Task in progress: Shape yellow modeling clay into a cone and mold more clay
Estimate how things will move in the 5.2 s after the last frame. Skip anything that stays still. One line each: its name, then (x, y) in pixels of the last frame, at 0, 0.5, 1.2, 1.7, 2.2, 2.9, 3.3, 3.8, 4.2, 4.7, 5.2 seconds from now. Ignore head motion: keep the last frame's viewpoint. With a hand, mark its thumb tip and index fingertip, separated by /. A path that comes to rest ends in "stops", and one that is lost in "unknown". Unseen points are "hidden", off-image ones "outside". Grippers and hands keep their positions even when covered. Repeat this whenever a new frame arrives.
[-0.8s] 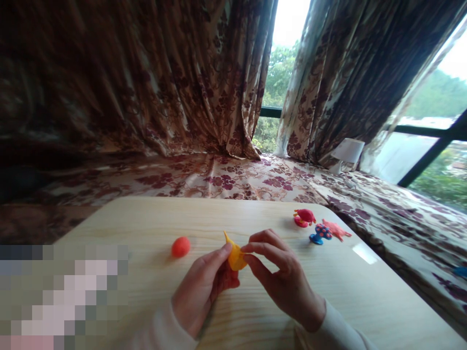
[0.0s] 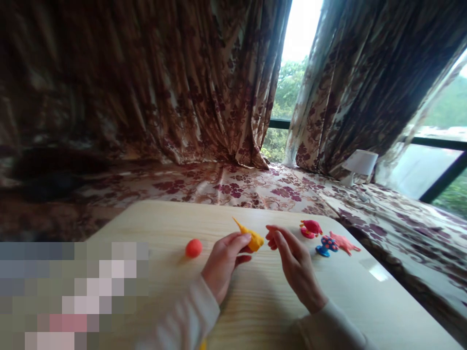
yellow clay cone: (252, 239) (251, 244) (249, 241) (248, 241) (249, 241) (262, 232) (262, 233) (263, 232) (263, 232) (255, 236) (242, 239)
left hand: (251, 232)/(256, 237) (252, 244)/(254, 244) (244, 247)/(246, 240) (251, 249)/(249, 241) (249, 248)/(249, 241) (259, 243)/(256, 234) (253, 228)/(250, 228) (245, 225)/(245, 227) (238, 218)/(242, 224) (250, 228)/(254, 233) (243, 240)/(244, 238)
right hand: (276, 233)/(267, 229) (267, 240)/(258, 240) (258, 248)/(249, 237) (260, 248)/(249, 245) (260, 248)/(250, 245) (265, 235)/(264, 225) (265, 236)/(264, 226) (266, 235)/(266, 225) (266, 235)/(267, 225) (265, 236)/(260, 232) (261, 247)/(251, 247)

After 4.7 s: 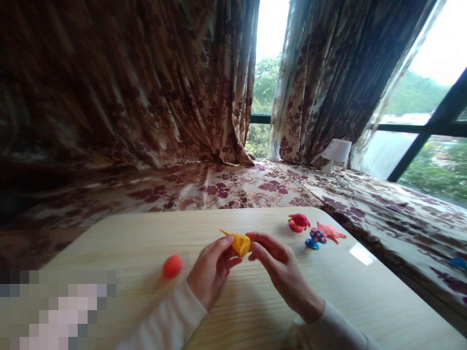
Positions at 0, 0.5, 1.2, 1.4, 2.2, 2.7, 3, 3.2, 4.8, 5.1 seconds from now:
yellow clay cone: (239, 244) (229, 246) stops
oblong yellow clay piece: hidden hidden hidden outside (234, 275) (235, 276) (232, 278) (227, 284) (232, 343) (228, 331)
red clay stick: (219, 276) (219, 276) (218, 280) (223, 276) (241, 265) stops
left hand: (234, 235)/(239, 239) (229, 248)/(231, 244) unknown
right hand: (250, 243)/(245, 238) (248, 253)/(238, 255) (230, 280)/(216, 278) (228, 278)/(220, 279) (238, 278)/(231, 280) (240, 279)/(229, 274) (239, 275)/(234, 278) (239, 273)/(233, 277) outside/(217, 330) (236, 344)/(220, 312)

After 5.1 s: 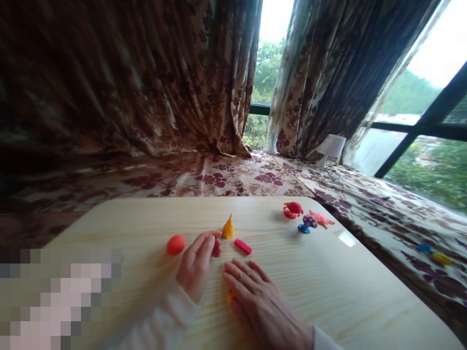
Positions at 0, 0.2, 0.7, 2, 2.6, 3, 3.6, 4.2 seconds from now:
oblong yellow clay piece: (231, 297) hidden hidden (234, 308) (247, 264) (228, 248) (225, 255) (226, 257)
left hand: (217, 236)/(221, 236) (217, 235)/(221, 236) (217, 235)/(221, 235) (216, 234)/(220, 235) (214, 234)/(216, 232) (217, 259)/(224, 250) (222, 259)/(224, 253) (221, 261)/(224, 262)
right hand: (237, 307)/(223, 283) outside/(218, 338) outside/(214, 338) (232, 337)/(223, 291) (246, 270)/(235, 264) (229, 253)/(223, 254) (226, 263)/(218, 259) (229, 266)/(222, 264)

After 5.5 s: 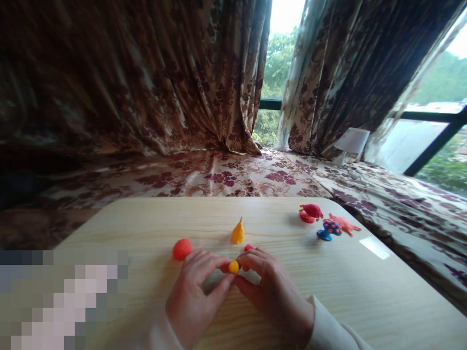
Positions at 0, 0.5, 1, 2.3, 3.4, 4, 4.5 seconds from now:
oblong yellow clay piece: (233, 267) (235, 270) (234, 267) (238, 265) (238, 271) (243, 266) (240, 272)
right hand: (238, 277)/(232, 275) (239, 280)/(237, 284) (242, 276)/(234, 271) (243, 274)/(235, 271) (247, 280)/(239, 278) (248, 268)/(233, 257) (243, 278)/(230, 273)

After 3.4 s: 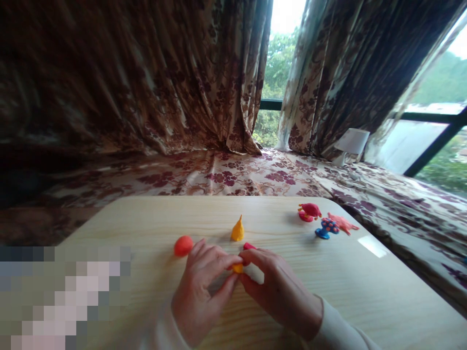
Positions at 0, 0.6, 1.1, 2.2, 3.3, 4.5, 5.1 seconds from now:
oblong yellow clay piece: (238, 267) (243, 262) (239, 268) (250, 304) hidden (238, 250) (234, 259)
left hand: (231, 273)/(244, 262) (231, 271)/(234, 264) (232, 270)/(235, 267) (225, 265)/(232, 260) (193, 243)/(196, 231) (238, 246)/(239, 241) (235, 261)/(235, 255)
right hand: (246, 276)/(239, 273) (248, 264)/(232, 253) (242, 274)/(229, 268) (261, 304)/(240, 295) outside/(192, 292) (245, 249)/(240, 252) (239, 260)/(235, 266)

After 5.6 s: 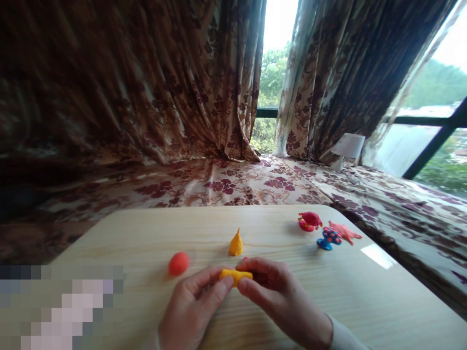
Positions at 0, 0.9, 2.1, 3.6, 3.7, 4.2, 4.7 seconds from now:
oblong yellow clay piece: (236, 277) (232, 278) (243, 293) (240, 289) (239, 289) (240, 290) (243, 295)
left hand: (235, 277)/(241, 272) (232, 274)/(236, 273) (244, 297)/(253, 284) (243, 293)/(252, 288) (242, 292)/(252, 287) (243, 293)/(251, 288) (247, 301)/(256, 288)
right hand: (236, 280)/(233, 278) (239, 304)/(229, 257) (242, 302)/(221, 286) (241, 300)/(234, 276) (244, 297)/(237, 285) (246, 298)/(240, 291) (243, 305)/(229, 291)

